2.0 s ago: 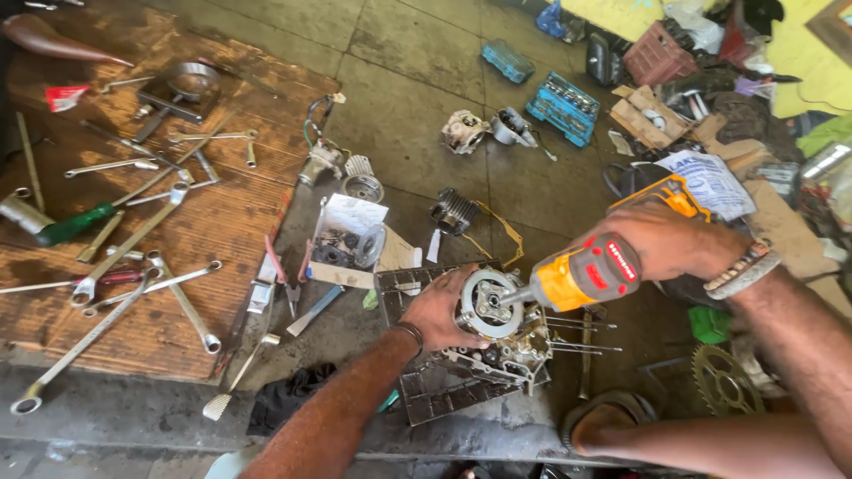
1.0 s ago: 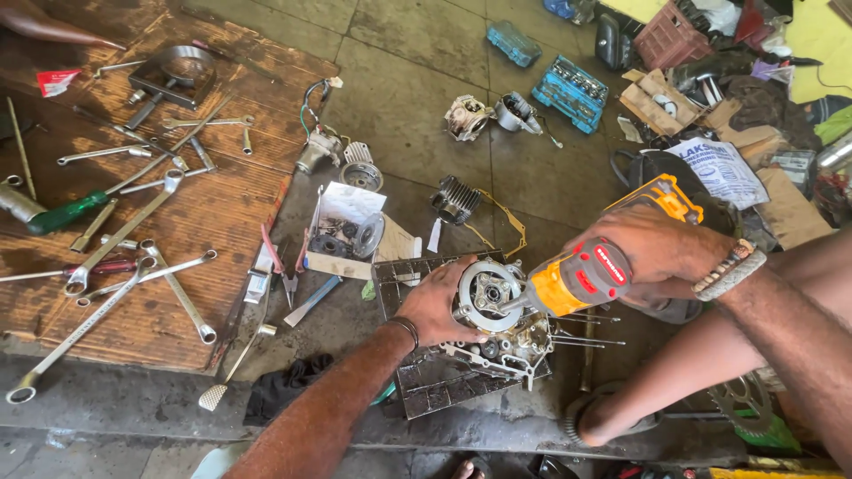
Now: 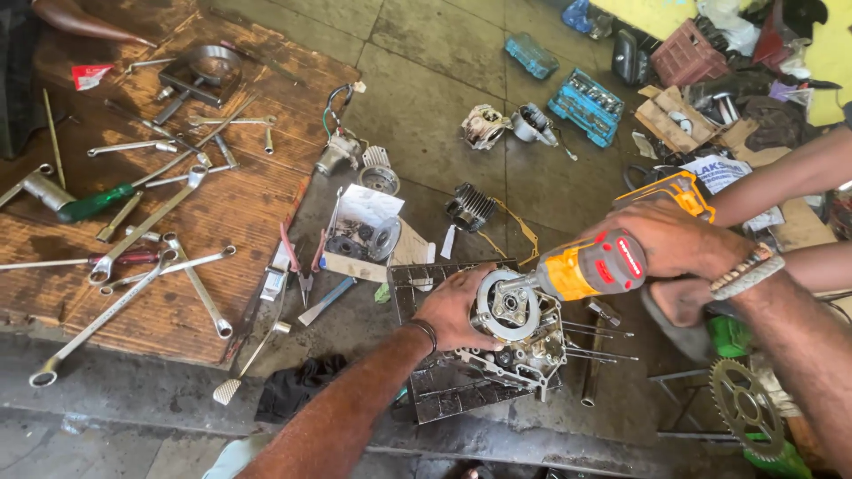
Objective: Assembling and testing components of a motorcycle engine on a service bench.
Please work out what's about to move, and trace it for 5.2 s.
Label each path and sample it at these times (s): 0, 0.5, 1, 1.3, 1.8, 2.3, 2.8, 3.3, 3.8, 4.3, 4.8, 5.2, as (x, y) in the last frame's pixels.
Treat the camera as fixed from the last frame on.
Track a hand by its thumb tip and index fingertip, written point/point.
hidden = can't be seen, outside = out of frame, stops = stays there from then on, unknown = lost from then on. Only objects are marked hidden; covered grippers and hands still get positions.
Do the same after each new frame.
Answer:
yellow and red cordless impact driver: (599, 263) (583, 247) (589, 254) (597, 254) (625, 295) (613, 276) (609, 286) (601, 254) (590, 256) (583, 252) (604, 270) (604, 291)
right hand: (608, 267)/(578, 239) (627, 262)/(564, 224) (609, 255)/(566, 223) (616, 250)/(571, 227) (629, 306)/(598, 269) (631, 304)/(615, 265) (621, 285)/(588, 258) (638, 276)/(601, 243) (618, 269)/(565, 228) (615, 264)/(550, 226) (619, 274)/(575, 242) (616, 292)/(571, 261)

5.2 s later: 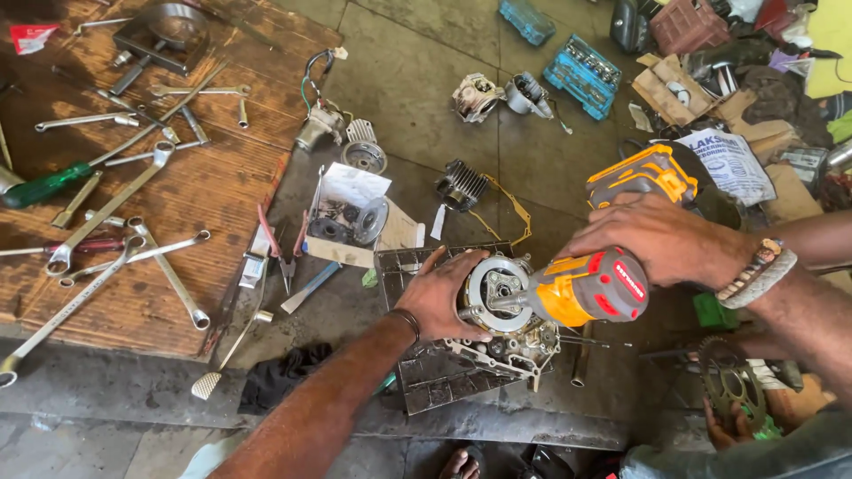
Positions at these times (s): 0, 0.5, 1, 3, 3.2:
yellow and red cordless impact driver: (596, 282) (584, 270) (581, 273) (179, 154) (179, 154)
black cloth rag: (281, 378) (281, 378) (281, 378) (276, 414) (302, 349)
left hand: (484, 343)/(483, 249) (486, 340)/(479, 250) (483, 345)/(481, 252) (276, 309)/(271, 300) (275, 315)/(263, 312)
right hand: (608, 283)/(562, 250) (590, 261)/(546, 235) (579, 268)/(528, 251) (301, 379)/(301, 360) (323, 345)/(335, 336)

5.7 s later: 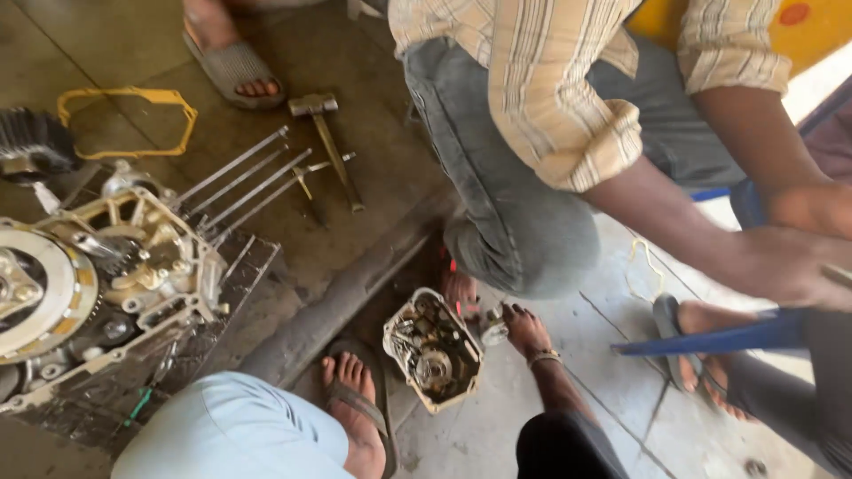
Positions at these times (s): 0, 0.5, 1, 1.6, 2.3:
round steel rotor disc: hidden (459, 417) outside (94, 251) (12, 314)
right hand: (517, 339)/(525, 335) (477, 427)/(459, 409) outside (97, 229)/(112, 239) (96, 350)/outside

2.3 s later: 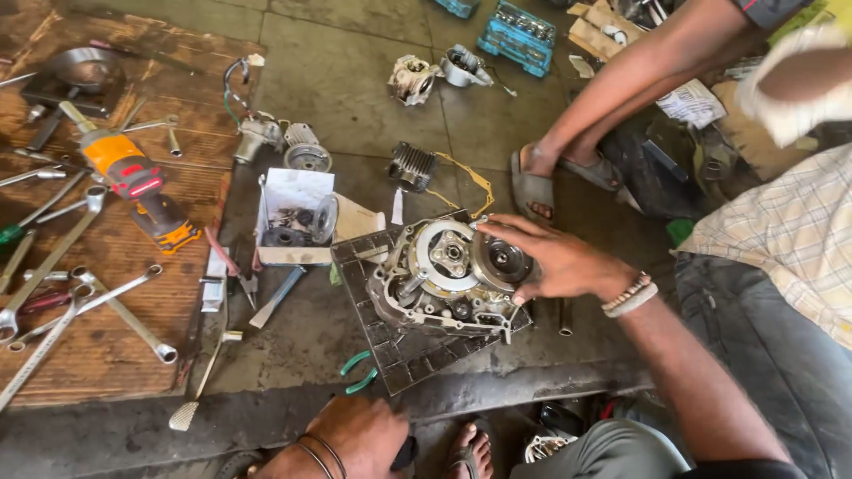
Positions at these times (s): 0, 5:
round steel rotor disc: (501, 258) (486, 248)
right hand: (518, 302)/(478, 223) outside

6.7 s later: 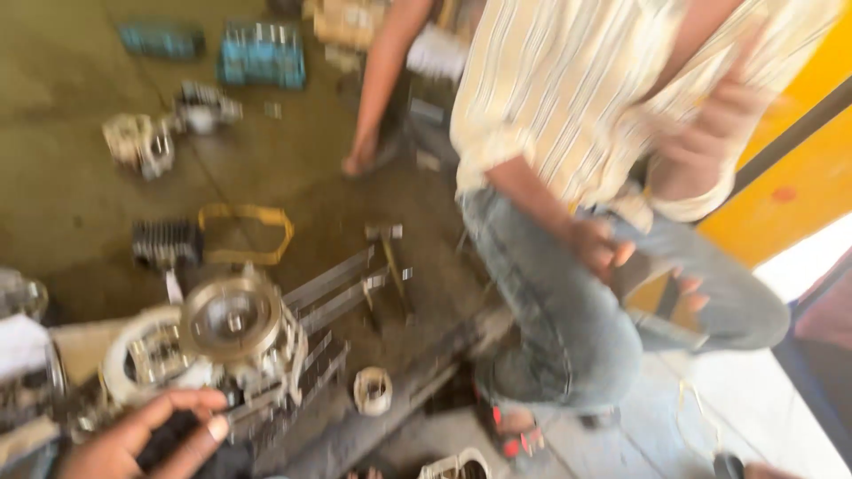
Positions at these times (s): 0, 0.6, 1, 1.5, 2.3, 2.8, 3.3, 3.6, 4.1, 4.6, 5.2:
black cloth rag: (186, 446) outside outside outside outside outside outside outside outside outside outside
small metal nut: hidden hidden hidden hidden hidden (231, 370) (207, 342) (214, 344) (218, 321) (215, 338) (196, 347)
left hand: (217, 430)/(211, 407) outside/(212, 447) outside/(184, 463) outside/(200, 462) outside/(186, 477) outside outside outside outside outside outside
right hand: (444, 382)/(450, 380) outside outside outside outside (251, 379)/(253, 366) (215, 350)/(206, 340) (215, 350)/(210, 335) (227, 315)/(198, 305) (216, 339)/(204, 325) (207, 356)/(188, 340)

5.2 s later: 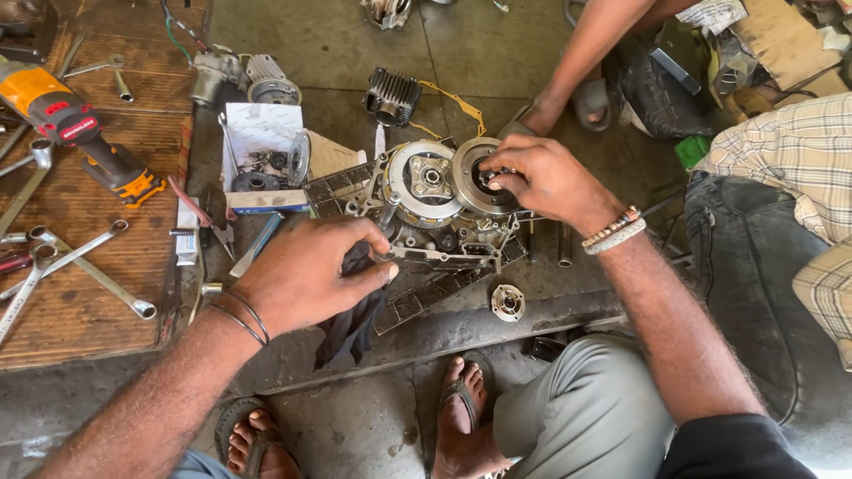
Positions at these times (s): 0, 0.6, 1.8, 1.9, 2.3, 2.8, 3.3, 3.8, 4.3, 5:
black cloth rag: (351, 313) (370, 314) (403, 311) (401, 312) (399, 315) stops
left hand: (392, 274)/(378, 252) (408, 276)/(393, 255) (442, 268)/(429, 249) (441, 268)/(427, 249) (442, 271)/(425, 252) stops
right hand: (492, 188)/(484, 168) (484, 182)/(501, 174) (494, 191)/(485, 164) (493, 191)/(483, 168) (491, 189)/(488, 171) (493, 190)/(491, 172) (491, 189)/(490, 170) stops

